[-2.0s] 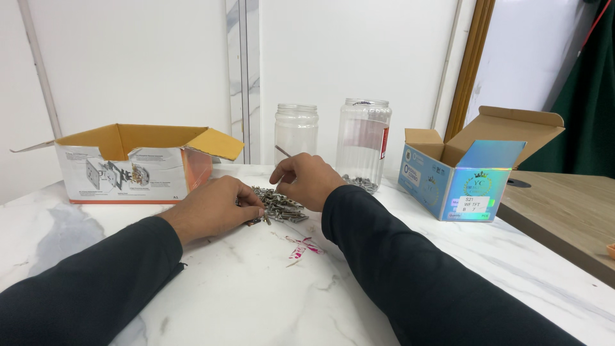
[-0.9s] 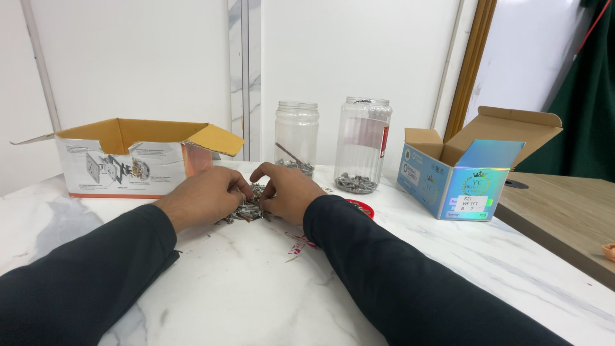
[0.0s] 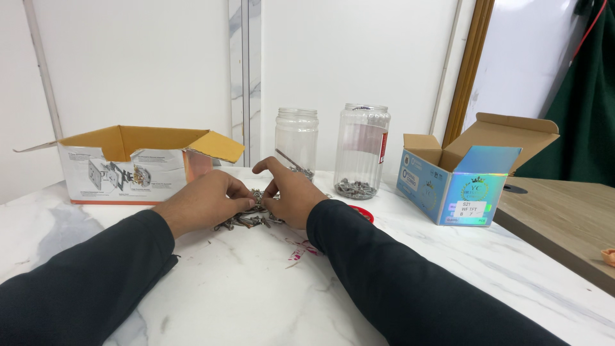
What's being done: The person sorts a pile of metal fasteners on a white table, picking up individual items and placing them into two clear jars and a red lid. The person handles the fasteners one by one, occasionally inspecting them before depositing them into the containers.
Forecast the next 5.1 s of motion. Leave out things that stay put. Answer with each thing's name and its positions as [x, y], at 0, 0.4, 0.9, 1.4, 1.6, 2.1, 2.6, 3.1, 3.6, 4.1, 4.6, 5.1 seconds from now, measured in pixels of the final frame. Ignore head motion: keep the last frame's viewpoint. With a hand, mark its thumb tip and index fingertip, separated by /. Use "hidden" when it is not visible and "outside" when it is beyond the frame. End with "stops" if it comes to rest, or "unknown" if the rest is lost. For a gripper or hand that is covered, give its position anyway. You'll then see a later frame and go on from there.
pile of metal screws: [252, 213] [252, 213] [252, 213] [252, 213] [252, 213] [252, 213] [274, 211] [266, 209] [268, 208] [261, 208] [255, 205] [255, 205]
small metal screw: hidden [252, 189] [311, 146] [365, 108] [365, 111] hidden hidden hidden hidden hidden hidden hidden
left hand: [252, 206]/[248, 205] [248, 187]/[252, 188] [255, 196]/[245, 176] [263, 231]/[255, 203] [257, 231]/[257, 201] [263, 221]/[254, 194] [267, 202]/[260, 189] [278, 228]/[254, 189] [287, 229]/[266, 191] [289, 230]/[269, 208] [277, 220]/[263, 187] [250, 206]/[255, 195]
right hand: [265, 201]/[256, 171] [258, 198]/[256, 197] [313, 151]/[309, 146] [360, 111]/[371, 103] [360, 112]/[369, 110] [286, 196]/[284, 187] [309, 220]/[291, 207] [300, 218]/[284, 206] [274, 194]/[273, 180] [266, 201]/[266, 180] [295, 195]/[285, 187] [274, 207]/[260, 195]

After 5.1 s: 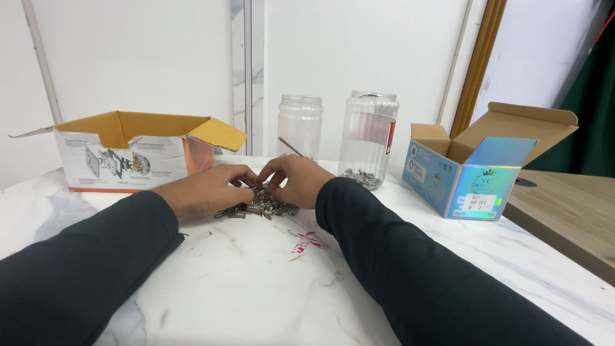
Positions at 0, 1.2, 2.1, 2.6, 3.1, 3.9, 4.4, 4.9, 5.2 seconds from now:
small metal screw: hidden [267, 170] [331, 123] [365, 98] hidden hidden hidden hidden hidden
left hand: [252, 196]/[257, 186] [263, 171]/[266, 165] [256, 165]/[247, 146] [247, 169]/[244, 172] [249, 172]/[251, 172] [220, 189]/[228, 187] [230, 198]/[232, 194] [225, 203]/[236, 190] [228, 200]/[237, 188]
right hand: [276, 197]/[262, 185] [273, 161]/[273, 153] [276, 152]/[264, 144] [361, 97]/[379, 68] [344, 90]/[346, 81] [259, 205]/[249, 192] [257, 204]/[246, 196] [257, 202]/[246, 190] [257, 201]/[247, 190]

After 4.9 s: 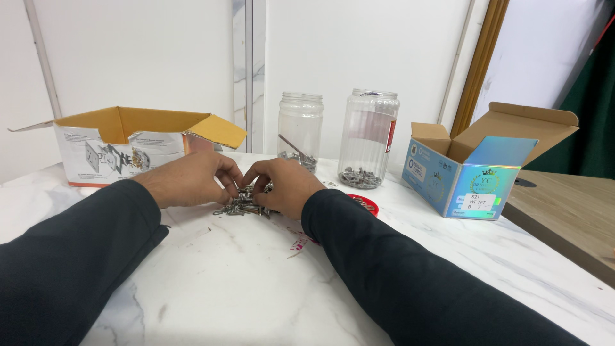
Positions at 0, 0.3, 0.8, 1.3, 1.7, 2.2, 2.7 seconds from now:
thin silver screw: hidden hidden [245, 190] [256, 179] [253, 165] hidden hidden
left hand: [227, 201]/[238, 188] [231, 198]/[239, 187] [235, 197]/[243, 185] [252, 185]/[251, 176] [248, 164]/[250, 163] [249, 166]/[249, 163] [268, 195]/[256, 189]
right hand: [259, 200]/[248, 188] [259, 200]/[249, 189] [258, 200]/[250, 190] [267, 184]/[259, 173] [261, 175]/[257, 172] [302, 131]/[299, 118] [369, 115]/[382, 89]

